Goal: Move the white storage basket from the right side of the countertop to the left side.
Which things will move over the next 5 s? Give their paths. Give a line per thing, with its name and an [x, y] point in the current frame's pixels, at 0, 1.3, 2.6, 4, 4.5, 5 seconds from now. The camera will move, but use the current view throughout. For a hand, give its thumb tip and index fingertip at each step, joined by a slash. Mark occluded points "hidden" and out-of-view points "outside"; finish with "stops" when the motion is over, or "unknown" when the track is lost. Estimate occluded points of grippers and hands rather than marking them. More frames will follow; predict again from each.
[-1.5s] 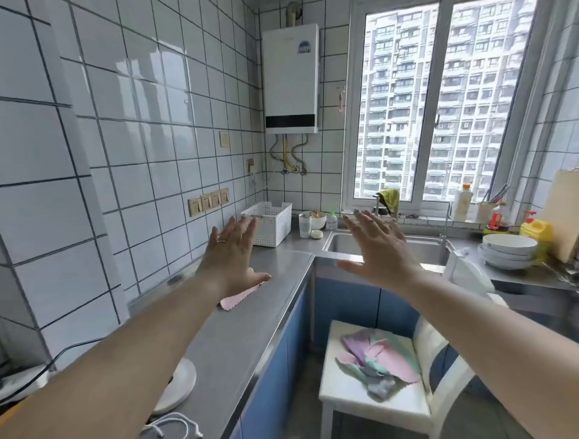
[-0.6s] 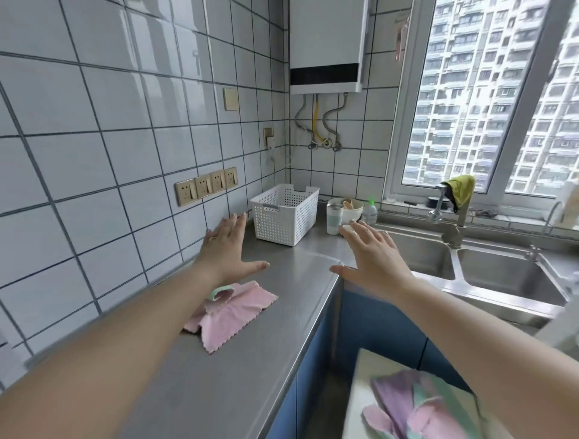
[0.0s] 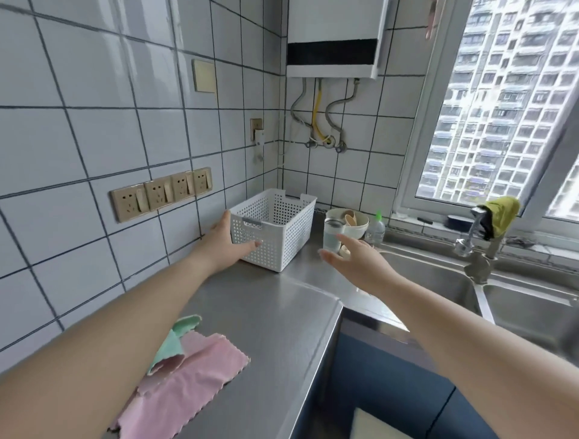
white perforated storage basket: [273, 228] [273, 222] [213, 360] outside outside outside
left hand: [261, 241]/[234, 210] [235, 214]/[231, 214] [135, 418]/[146, 346] outside outside outside
right hand: [317, 250]/[335, 229] [281, 231]/[289, 230] [307, 348]/[280, 316] [101, 433]/[66, 409] [84, 406]/[54, 378] [46, 396]/[60, 364]

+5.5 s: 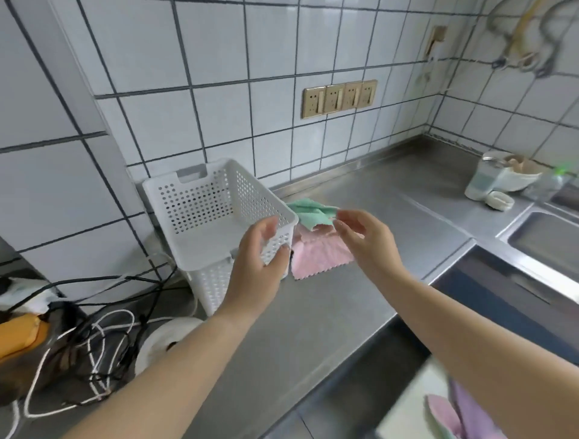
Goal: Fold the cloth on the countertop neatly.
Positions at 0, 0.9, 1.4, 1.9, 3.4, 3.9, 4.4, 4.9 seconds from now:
left hand: [285, 245]/[281, 219] outside unknown

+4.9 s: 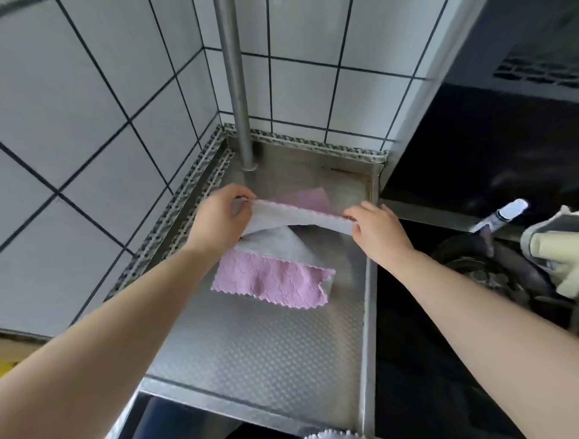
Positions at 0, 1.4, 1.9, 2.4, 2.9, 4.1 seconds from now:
purple and grey cloth: [297, 212] [281, 410] [277, 392] [277, 382] stops
left hand: [244, 203]/[254, 198] [193, 383]/[182, 395] [200, 354]/[186, 361] [205, 333]/[196, 343] [208, 333]/[197, 340] [249, 387]/[242, 354]
right hand: [357, 221]/[344, 213] [360, 398]/[355, 401] [346, 351]/[345, 350] [338, 336]/[341, 337] [337, 333]/[343, 333] [302, 383]/[303, 348]

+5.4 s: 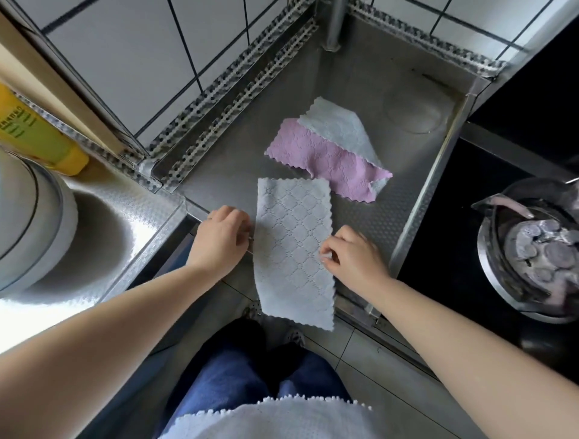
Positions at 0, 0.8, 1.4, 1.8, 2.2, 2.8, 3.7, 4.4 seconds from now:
purple and grey cloth: [293, 251] [296, 256] [297, 214] [298, 217] [300, 215] [293, 218] [291, 220] [244, 206]
left hand: [240, 235]/[248, 225] [257, 272]/[296, 263] [269, 208]/[262, 227] [271, 202]/[266, 220] [273, 211]/[274, 187] [291, 214]/[282, 181] [261, 201]/[265, 199] [224, 175]/[219, 168]
right hand: [324, 256]/[324, 251] [339, 302]/[314, 280] [325, 213]/[332, 229] [324, 208]/[318, 213] [337, 196]/[341, 188] [295, 220]/[307, 187] [325, 219]/[330, 219] [282, 210]/[288, 207]

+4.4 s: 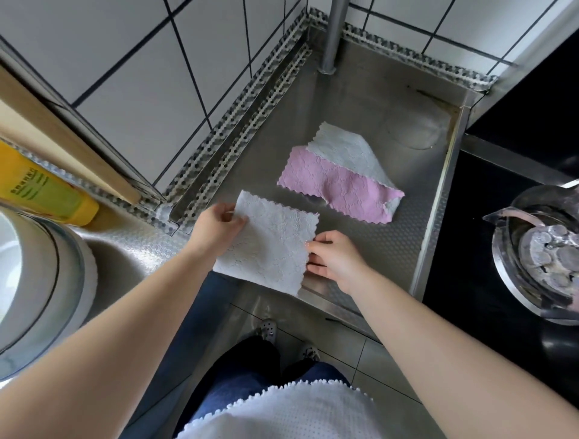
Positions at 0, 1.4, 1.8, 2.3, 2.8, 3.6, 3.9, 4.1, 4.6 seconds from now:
purple and grey cloth: [268, 243] [248, 227] stops
purple and grey cloth: [342, 174] [345, 164] [346, 152] [371, 90] [410, 30] [360, 189] stops
left hand: [245, 213]/[237, 205] [308, 177]/[314, 172] [317, 97]/[320, 99] outside outside [301, 165]/[297, 172] [308, 144]/[312, 141] [312, 141]/[316, 138] [314, 140]/[314, 132]
right hand: [306, 242]/[312, 239] [379, 200]/[381, 202] [410, 174]/[414, 174] [505, 83]/[497, 76] outside [428, 216]/[425, 213] [430, 189]/[427, 189] [427, 182]/[425, 183] [430, 184]/[429, 182]

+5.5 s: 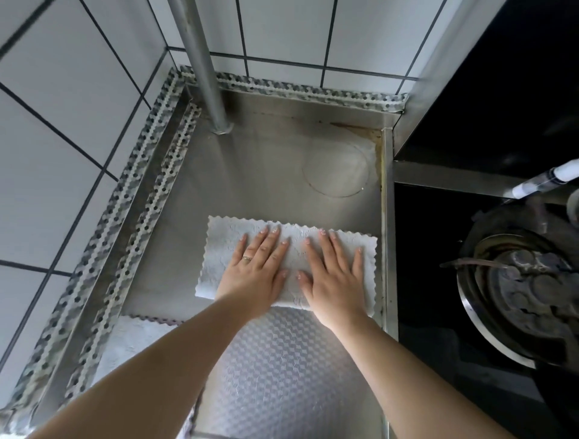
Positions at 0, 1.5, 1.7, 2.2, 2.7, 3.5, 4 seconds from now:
purple and grey cloth: [289, 264] [279, 389] [281, 409] [283, 401] [289, 350] [291, 331] [285, 326]
left hand: [284, 266]/[283, 232] [243, 419]/[262, 371] outside/[264, 431] outside/[264, 424] [249, 357]/[247, 363] [263, 329]/[240, 287] [276, 326]/[271, 286]
right hand: [301, 270]/[310, 243] [329, 405]/[299, 373] [339, 436]/[304, 401] outside/[307, 432] [330, 346]/[334, 370] [326, 303]/[335, 284] [289, 330]/[289, 293]

